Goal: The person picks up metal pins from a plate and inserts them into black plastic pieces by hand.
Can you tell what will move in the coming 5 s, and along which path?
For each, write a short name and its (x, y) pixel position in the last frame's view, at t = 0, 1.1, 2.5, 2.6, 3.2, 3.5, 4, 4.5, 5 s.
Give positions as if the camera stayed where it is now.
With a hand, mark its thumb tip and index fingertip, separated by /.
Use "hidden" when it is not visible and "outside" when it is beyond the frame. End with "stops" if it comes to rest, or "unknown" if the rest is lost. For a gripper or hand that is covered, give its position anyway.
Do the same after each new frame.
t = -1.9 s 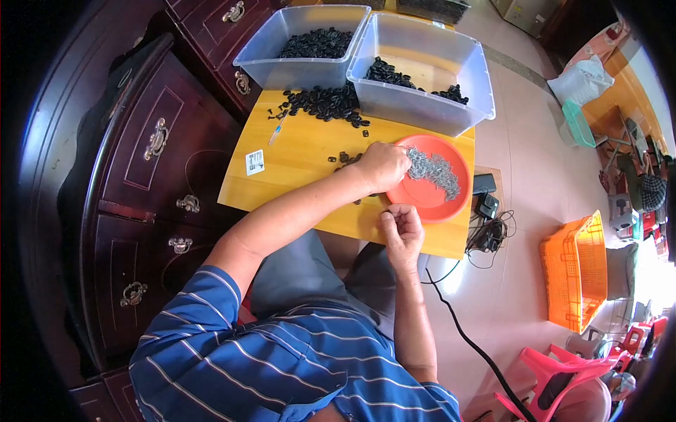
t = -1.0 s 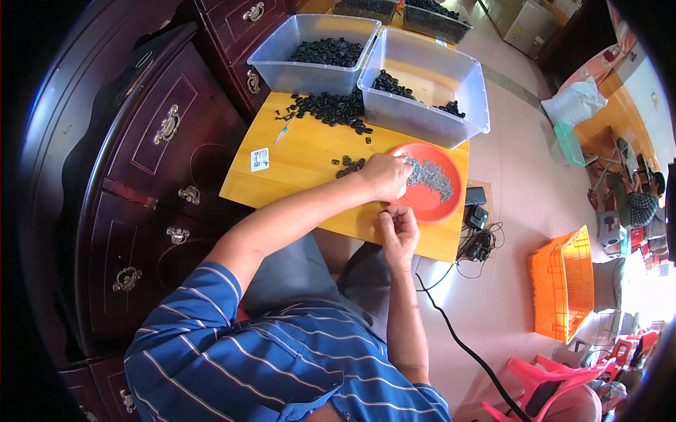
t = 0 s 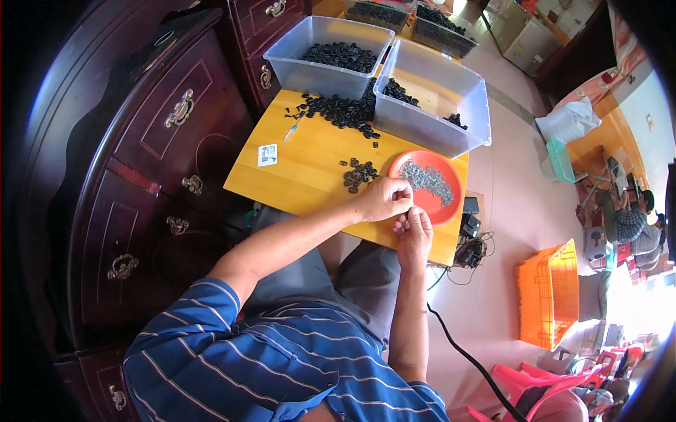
left hand: (410, 202)/(406, 205) (381, 204)/(378, 211) (340, 195)/(338, 198) (338, 195)/(337, 197) (349, 197)/(349, 199) (353, 203)/(352, 202) stops
right hand: (416, 209)/(409, 208) (386, 210)/(388, 213) (424, 197)/(426, 198) (424, 196)/(426, 198) (366, 206)/(366, 203) stops

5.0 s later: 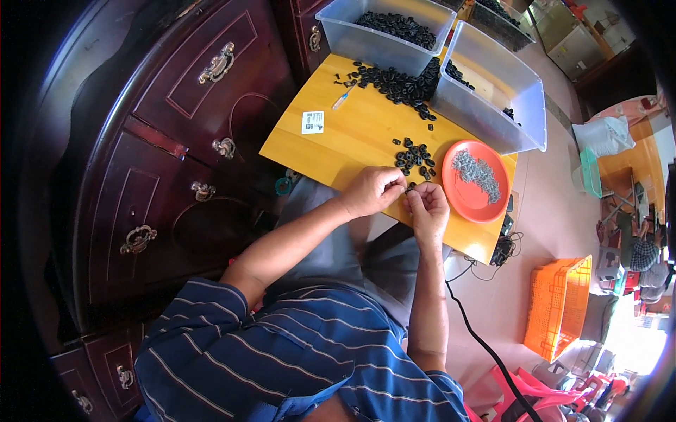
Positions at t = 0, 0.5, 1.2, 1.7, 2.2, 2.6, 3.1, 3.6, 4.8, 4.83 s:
black oval plastic shell: hidden hidden (409, 176) (414, 190) (418, 206) (417, 219) (417, 223) hidden (400, 204) (404, 209)
small black plastic insert: (408, 192) (412, 192) (420, 190) (419, 189) (425, 178) (424, 178) (420, 178) hidden (418, 191) (418, 190)
left hand: (403, 188)/(400, 187) (401, 189)/(404, 183) (409, 177)/(407, 170) (410, 177)/(405, 174) (415, 207)/(414, 208) (410, 218)/(418, 213) (410, 224)/(418, 218) (414, 224)/(414, 219) (400, 208)/(403, 201) (403, 213)/(406, 206)
right hand: (412, 192)/(416, 190) (415, 192)/(421, 191) (421, 191)/(426, 190) (421, 190)/(427, 188) (428, 182)/(431, 181) (427, 183)/(424, 180) (421, 185)/(415, 181) (421, 184)/(417, 179) (422, 193)/(428, 189) (423, 193)/(428, 189)

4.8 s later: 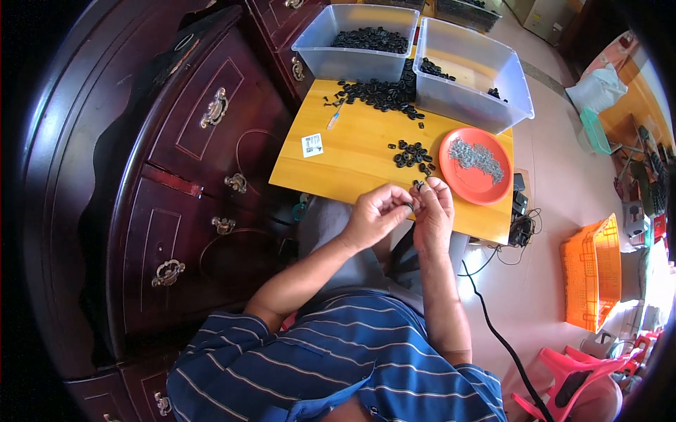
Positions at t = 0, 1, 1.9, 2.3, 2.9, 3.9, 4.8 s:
black oval plastic shell: (409, 206) (424, 226) (418, 225) (416, 224) (398, 202) (413, 229) (384, 189)
small black plastic insert: (419, 186) hidden hidden hidden (415, 185) (412, 186) (397, 196)
left hand: (409, 210)/(410, 203) (417, 231)/(424, 223) (417, 224)/(419, 218) (411, 230)/(417, 219) (398, 208)/(401, 199) (410, 232)/(413, 224) (382, 197)/(384, 184)
right hand: (425, 187)/(429, 182) (433, 188)/(432, 177) (424, 188)/(421, 182) (426, 186)/(421, 182) (421, 189)/(423, 184) (417, 189)/(416, 184) (403, 196)/(409, 189)

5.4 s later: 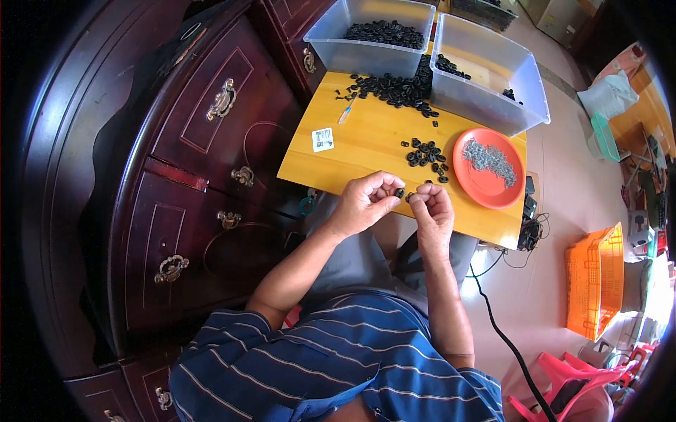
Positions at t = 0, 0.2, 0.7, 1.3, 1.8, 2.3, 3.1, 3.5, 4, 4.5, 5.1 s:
left hand: (397, 201)/(401, 188) (399, 203)/(403, 191) (399, 199)/(403, 189) (398, 204)/(407, 194) (403, 203)/(410, 181) (405, 201)/(410, 188) (407, 196)/(410, 185) (407, 191)/(411, 179) (389, 186)/(393, 181) (376, 74)/(374, 54) (407, 147)/(403, 143)
right hand: (415, 197)/(420, 191) (415, 197)/(420, 191) (412, 197)/(416, 190) (407, 201)/(403, 195) (411, 194)/(405, 193) (416, 194)/(410, 195) (415, 191)/(408, 191) (418, 185)/(412, 186) (401, 188)/(398, 190) (532, 410)/(526, 403) (404, 232)/(398, 220)

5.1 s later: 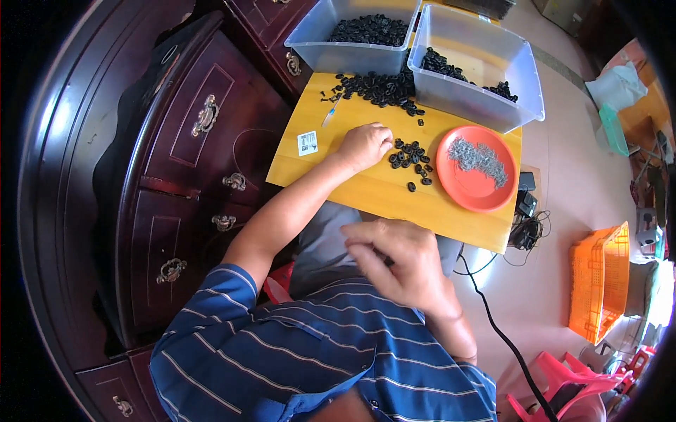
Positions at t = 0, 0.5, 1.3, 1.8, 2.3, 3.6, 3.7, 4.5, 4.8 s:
small black plastic insert: hidden hidden (442, 213) (445, 213) (446, 212) (421, 202) (421, 202) (423, 202) (426, 200)
left hand: (392, 146)/(387, 143) (381, 146)/(376, 146) (447, 190)/(445, 187) (454, 176)/(451, 173) (453, 176)/(454, 170) (417, 198)/(423, 190) (417, 197)/(424, 190) (419, 198)/(427, 188) (402, 191)/(409, 178)
right hand: (359, 245)/(351, 235) (388, 212)/(385, 205) (448, 213)/(448, 207) (449, 214)/(449, 208) (448, 212)/(449, 209) (424, 205)/(426, 199) (424, 205)/(426, 199) (424, 205)/(426, 200) (430, 202)/(432, 198)

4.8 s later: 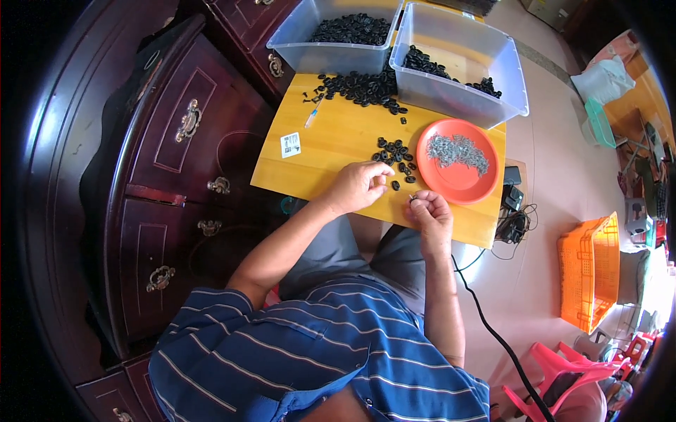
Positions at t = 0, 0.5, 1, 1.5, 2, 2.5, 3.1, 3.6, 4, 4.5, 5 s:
black oval plastic shell: (395, 185) (398, 186) (406, 204) (415, 224) (411, 222) (408, 224) (405, 225) (378, 185) (381, 187) (384, 189) (388, 191)
small black plastic insert: (412, 198) (413, 198) (423, 193) (424, 180) (422, 178) (414, 177) (419, 178) (404, 189) (395, 189) stops
small metal pin: (410, 195) (411, 195) hidden hidden hidden hidden hidden (400, 188) (392, 187) (391, 189) hidden
left hand: (388, 190)/(394, 177) (396, 189)/(394, 181) (402, 207)/(400, 200) (411, 228)/(413, 221) (407, 226)/(411, 219) (408, 218)/(409, 215) (403, 231)/(407, 223) (380, 193)/(383, 180) (382, 194)/(385, 181) (385, 196)/(388, 184) (386, 198)/(392, 186)
right hand: (415, 201)/(418, 196) (417, 201)/(418, 196) (425, 195)/(425, 191) (429, 186)/(426, 181) (428, 184)/(422, 179) (421, 183)/(416, 179) (424, 182)/(420, 178) (410, 190)/(411, 185) (398, 191)/(398, 187) stops

